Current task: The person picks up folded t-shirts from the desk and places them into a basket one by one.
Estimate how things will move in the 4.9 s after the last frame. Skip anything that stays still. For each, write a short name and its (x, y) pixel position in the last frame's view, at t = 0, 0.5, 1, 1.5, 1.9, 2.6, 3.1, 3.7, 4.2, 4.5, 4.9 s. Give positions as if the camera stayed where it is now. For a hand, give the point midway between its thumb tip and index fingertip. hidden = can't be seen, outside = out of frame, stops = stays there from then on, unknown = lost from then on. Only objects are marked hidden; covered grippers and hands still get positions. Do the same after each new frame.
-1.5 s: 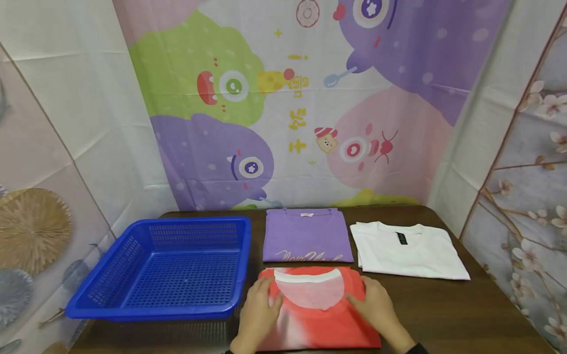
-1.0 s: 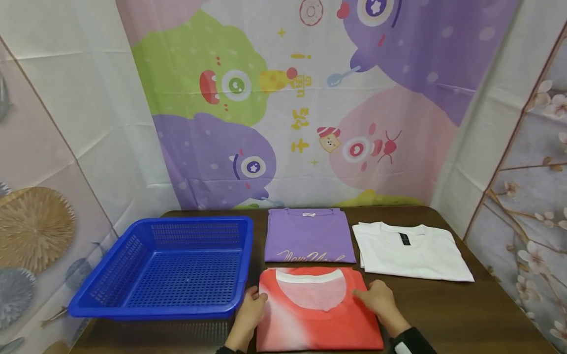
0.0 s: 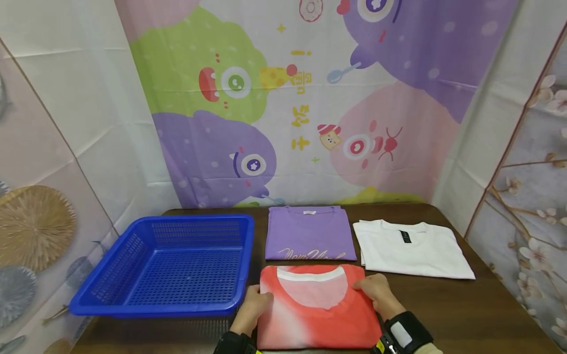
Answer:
red and white t-shirt: (318, 308) (318, 308) (318, 307) (317, 306) (318, 306) (315, 311) (300, 309) (257, 299) (214, 293) (195, 286) (165, 271)
left hand: (268, 288) (270, 282) (272, 278) (277, 278) (279, 277) (272, 286) (253, 286) (207, 282) (164, 275) (144, 266) (112, 250)
right hand: (349, 280) (349, 281) (347, 275) (345, 269) (343, 272) (342, 277) (332, 274) (298, 264) (261, 258) (243, 254) (225, 245)

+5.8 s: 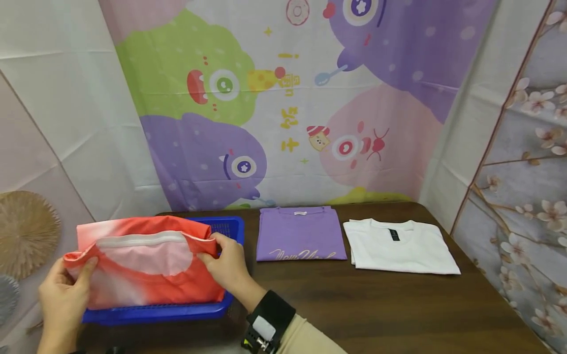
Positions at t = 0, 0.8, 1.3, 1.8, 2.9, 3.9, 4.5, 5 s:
red and white t-shirt: (146, 268) (150, 282) (151, 283) (177, 280) stops
left hand: (99, 252) (106, 281) (107, 286) (136, 273) (126, 264) (191, 257) (276, 268) (267, 262)
right hand: (203, 247) (203, 269) (203, 272) (228, 251) (266, 270) (275, 271) (307, 266) (337, 260)

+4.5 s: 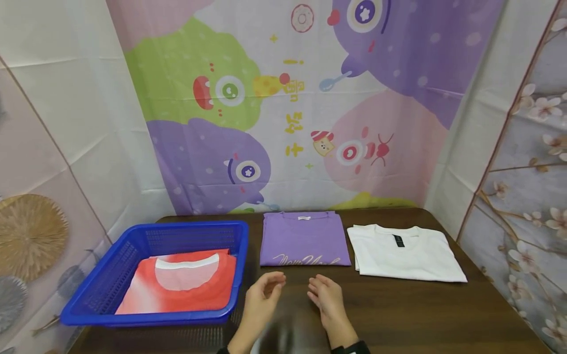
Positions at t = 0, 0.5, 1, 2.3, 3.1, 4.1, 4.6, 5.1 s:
purple t-shirt: (305, 239) (305, 239) (305, 239) (305, 240) (306, 256) (309, 276) (308, 286) (308, 300)
left hand: (280, 273) (270, 267) (265, 260) (266, 256) (264, 273) (261, 285) (258, 296) (255, 312)
right hand: (310, 271) (341, 265) (346, 258) (341, 259) (344, 276) (348, 288) (348, 302) (355, 321)

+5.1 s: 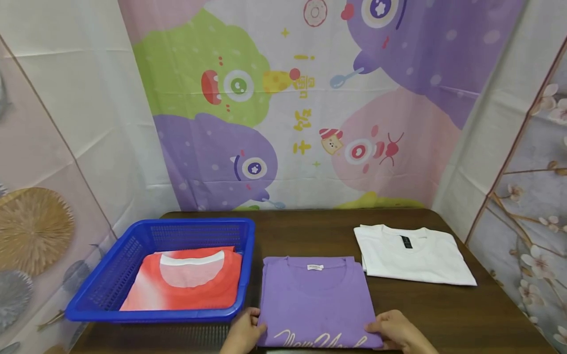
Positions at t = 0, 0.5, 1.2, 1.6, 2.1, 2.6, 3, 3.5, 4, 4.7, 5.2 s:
purple t-shirt: (318, 301) (318, 302) (319, 307) (320, 314) (321, 314) (320, 313) (320, 313) (320, 313) (323, 311) (327, 309) (328, 306)
left hand: (262, 311) (267, 289) (267, 293) (267, 302) (267, 290) (272, 282) (275, 281) (276, 281) (280, 280) (283, 286) (283, 284)
right hand: (363, 323) (356, 294) (354, 297) (357, 303) (355, 290) (350, 285) (348, 288) (349, 284) (351, 279) (356, 281) (359, 280)

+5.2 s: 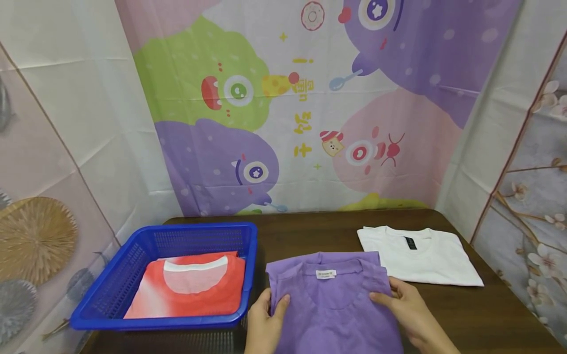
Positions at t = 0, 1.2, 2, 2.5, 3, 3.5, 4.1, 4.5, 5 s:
purple t-shirt: (332, 310) (310, 296) (275, 289) (252, 289) (232, 288) (218, 286) (196, 275) (179, 267) (160, 260)
left hand: (286, 288) (256, 272) (224, 262) (202, 262) (184, 260) (169, 257) (148, 249) (131, 243) (104, 236)
right hand: (363, 283) (349, 263) (320, 253) (298, 254) (281, 255) (267, 254) (251, 247) (240, 245) (226, 243)

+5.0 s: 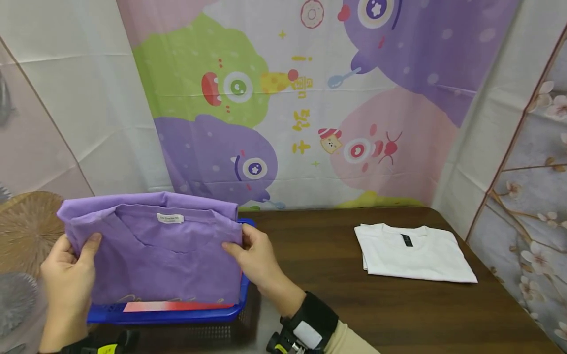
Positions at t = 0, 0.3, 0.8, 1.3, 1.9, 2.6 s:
purple t-shirt: (159, 252) (155, 252) (165, 262) (162, 269) (163, 274) (177, 270)
left hand: (105, 228) (100, 229) (116, 244) (117, 257) (121, 264) (134, 267)
right hand: (224, 237) (220, 238) (225, 249) (220, 261) (222, 270) (233, 259)

